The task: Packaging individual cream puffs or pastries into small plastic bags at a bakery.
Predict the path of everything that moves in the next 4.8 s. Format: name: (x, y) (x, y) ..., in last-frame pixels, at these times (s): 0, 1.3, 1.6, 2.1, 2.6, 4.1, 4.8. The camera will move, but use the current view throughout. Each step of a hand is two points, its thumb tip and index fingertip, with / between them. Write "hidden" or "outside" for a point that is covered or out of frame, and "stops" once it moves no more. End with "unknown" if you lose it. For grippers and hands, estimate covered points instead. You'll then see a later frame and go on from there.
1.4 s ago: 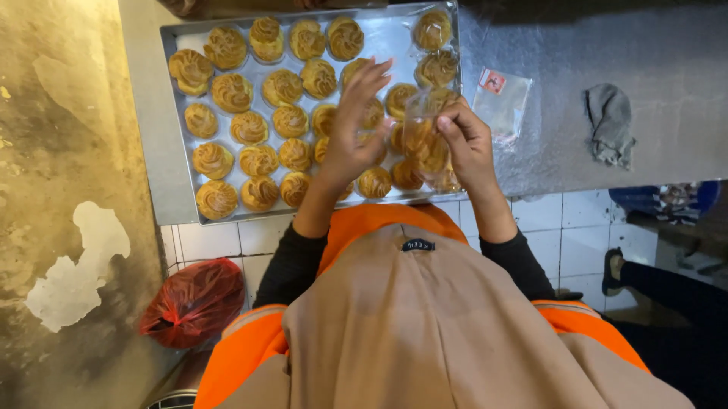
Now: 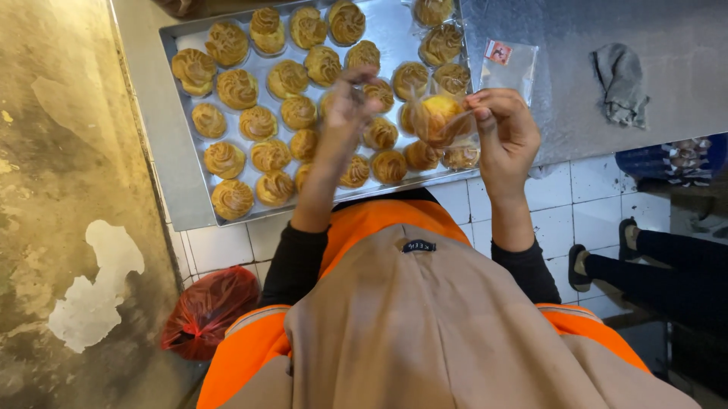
cream puff in clear bag: (441, 117) (393, 19) (382, 0) stops
stack of clear plastic bags: (507, 70) (507, 70) (507, 70) (507, 70) (507, 70) (526, 83) (502, 96)
clear wrapper with red label: (499, 55) (499, 55) (499, 55) (499, 55) (499, 55) (574, 67) (548, 75)
left hand: (382, 103)/(373, 68) (311, 117)/(316, 107) (314, 110)/(317, 88) (380, 94)/(366, 63) (349, 102)/(349, 81) (460, 97)/(462, 87) (460, 112)/(457, 102)
right hand: (474, 109)/(474, 109) outside (398, 2)/outside (427, 30)/(426, 25) (477, 11)/outside (576, 87)/(568, 76) (552, 91)/(547, 77)

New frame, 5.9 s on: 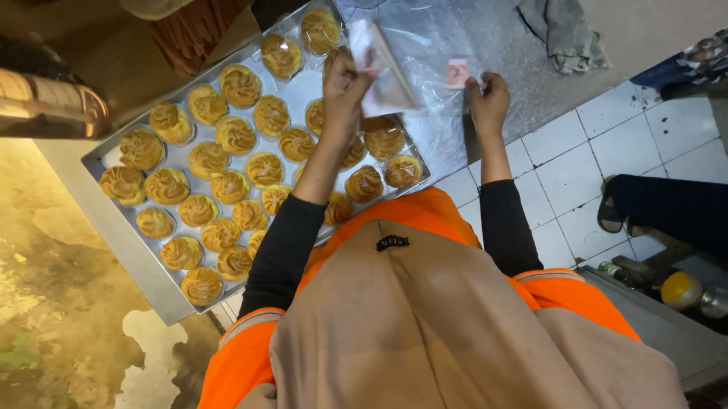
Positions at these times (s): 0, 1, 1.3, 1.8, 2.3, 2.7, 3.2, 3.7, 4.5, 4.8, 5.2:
cream puff: (317, 116) (317, 116) (317, 116) (317, 116) (317, 116) (331, 111) (313, 126) (295, 123) (251, 118) (274, 120) (322, 195)
stack of clear plastic bags: (384, 68) (456, 88) (452, 71) stops
small clear plastic bag: hidden hidden (402, 87) (338, 95) (276, 141) (244, 156) (247, 156) (251, 144) (248, 127) (277, 121) (314, 193)
left hand: (371, 73)/(355, 77) (418, 80)/(412, 73) (396, 107)/(396, 83) (361, 120)/(356, 102) (266, 134)/(244, 105) (220, 159)/(211, 133) (238, 150)/(215, 118) (265, 131)/(233, 113) (274, 119)/(267, 116) (237, 152)/(260, 110) (318, 173)/(314, 162)
right hand: (471, 81)/(482, 77) (497, 85)/(508, 73) (407, 117)/(398, 101) (371, 128)/(366, 116) (327, 154)/(290, 137) (336, 124)/(329, 94) (324, 119)/(310, 98) (321, 147)/(305, 102) (318, 154)/(297, 115) (310, 139)/(311, 125) (335, 166)/(334, 168)

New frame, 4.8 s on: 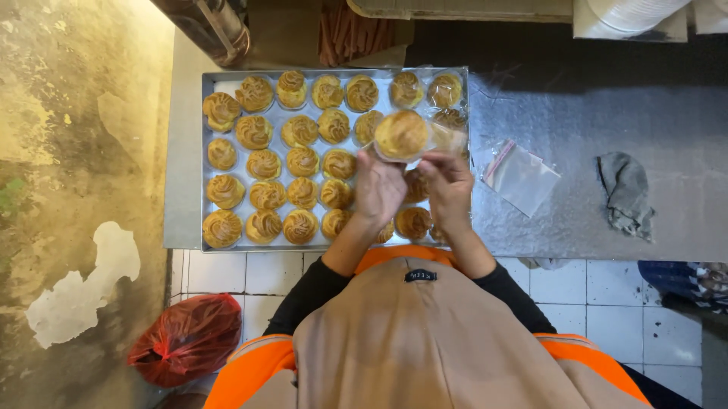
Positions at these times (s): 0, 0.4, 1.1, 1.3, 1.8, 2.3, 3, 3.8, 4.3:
cream puff: (402, 135) (418, 206) (431, 211) (430, 214) (438, 178) (430, 182) (396, 182) (402, 129) (402, 129)
small clear plastic bag: (409, 136) (421, 199) (434, 202) (432, 202) (433, 174) (430, 181) (396, 179) (402, 129) (402, 129)
left hand: (354, 142)/(387, 124) (427, 187)/(430, 177) (441, 198)/(442, 197) (428, 194)/(431, 195) (293, 113)/(300, 125) (396, 155)/(395, 157) (381, 163)/(360, 157) (364, 147)/(369, 126) (380, 146)/(394, 128)
right hand: (418, 163)/(423, 154) (434, 191)/(429, 193) (441, 197)/(440, 194) (434, 198)/(435, 197) (459, 173)/(450, 173) (461, 168)/(454, 164) (412, 188)/(413, 178) (377, 163)/(372, 154) (401, 168)/(397, 159)

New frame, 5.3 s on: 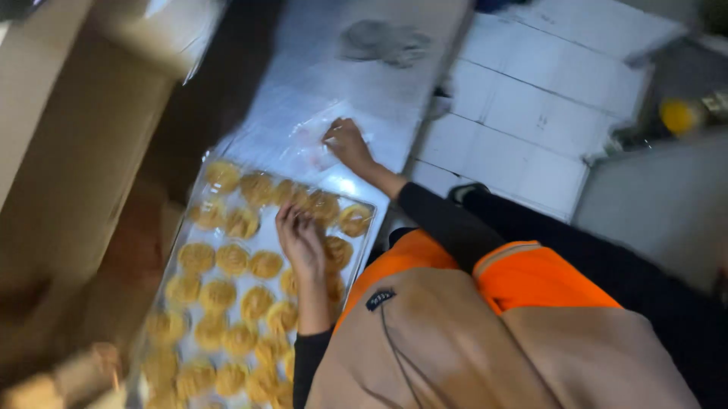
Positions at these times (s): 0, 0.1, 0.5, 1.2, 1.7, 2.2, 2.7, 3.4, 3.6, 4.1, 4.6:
cream puff: (287, 258) (287, 258) (287, 258) (287, 258) (287, 258) (287, 258) (282, 211) (266, 216) (249, 216) (228, 230) (210, 236)
small clear plastic bag: hidden (326, 137) (333, 178) (244, 221) (213, 277) (225, 284) (211, 304) (194, 278) (202, 256) (211, 229) (210, 234)
left hand: (291, 213)/(287, 203) (305, 200)/(296, 194) (334, 187)/(338, 178) (241, 218)/(237, 214) (225, 289)/(207, 282) (203, 296)/(189, 298) (198, 317)/(185, 319) (165, 298)/(167, 282) (175, 281)/(160, 273) (172, 259)/(154, 247) (218, 225)/(159, 252)
right hand: (324, 143)/(322, 141) (324, 148)/(322, 143) (345, 182)/(347, 179) (259, 229)/(257, 221) (253, 269)/(244, 263) (285, 266)/(244, 269) (277, 216)/(274, 195) (293, 210)/(268, 198) (271, 201)/(242, 191) (254, 211)/(221, 193) (242, 210)/(219, 183)

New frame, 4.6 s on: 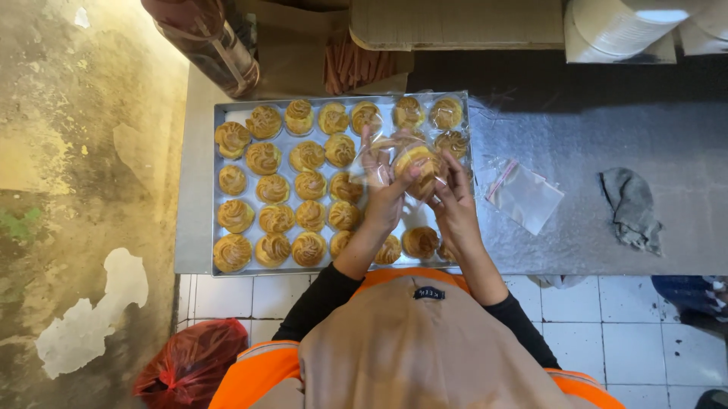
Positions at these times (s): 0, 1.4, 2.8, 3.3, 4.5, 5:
cream puff: (419, 170) (402, 157) (454, 208) (456, 175) (429, 162) (429, 164)
small clear plastic bag: (400, 162) (401, 163) (452, 201) (459, 179) (431, 161) (430, 164)
left hand: (419, 169)/(364, 128) (418, 178)/(408, 168) (452, 199)/(458, 193) (374, 100)/(382, 111) (408, 143)/(409, 143) (420, 144)/(408, 147)
right hand: (436, 182)/(444, 153) (450, 194)/(430, 177) (459, 197)/(461, 191) (488, 166)/(484, 164) (463, 160)/(478, 152) (458, 169)/(446, 154)

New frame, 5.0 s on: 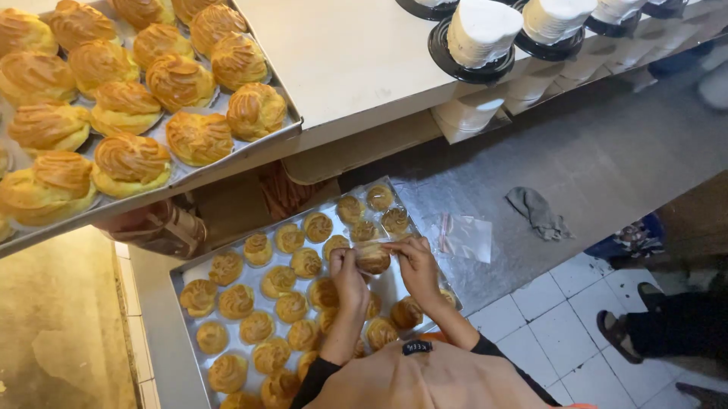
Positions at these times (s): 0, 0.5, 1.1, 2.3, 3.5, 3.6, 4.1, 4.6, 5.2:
cream puff: (372, 259) (365, 269) (382, 284) (370, 265) (350, 274) stops
small clear plastic bag: (372, 257) (365, 266) (382, 281) (370, 265) (350, 274) stops
small clear plastic bag: hidden hidden hidden hidden hidden hidden (411, 241) (408, 244) (376, 263)
left hand: (356, 245)/(348, 252) (340, 254)/(332, 261) (343, 273)/(355, 262) (267, 323)/(274, 304) (339, 310)/(337, 288) (333, 309)/(333, 290) (340, 292)/(340, 278) (408, 266)/(402, 255) (360, 272)/(364, 263)
right hand: (398, 254)/(382, 247) (382, 269)/(375, 257) (389, 272)/(386, 269) (369, 258)/(371, 251) (387, 203)/(385, 197) (387, 208)/(382, 192) (416, 253)/(418, 254) (405, 262)/(407, 260) (381, 295)/(381, 286)

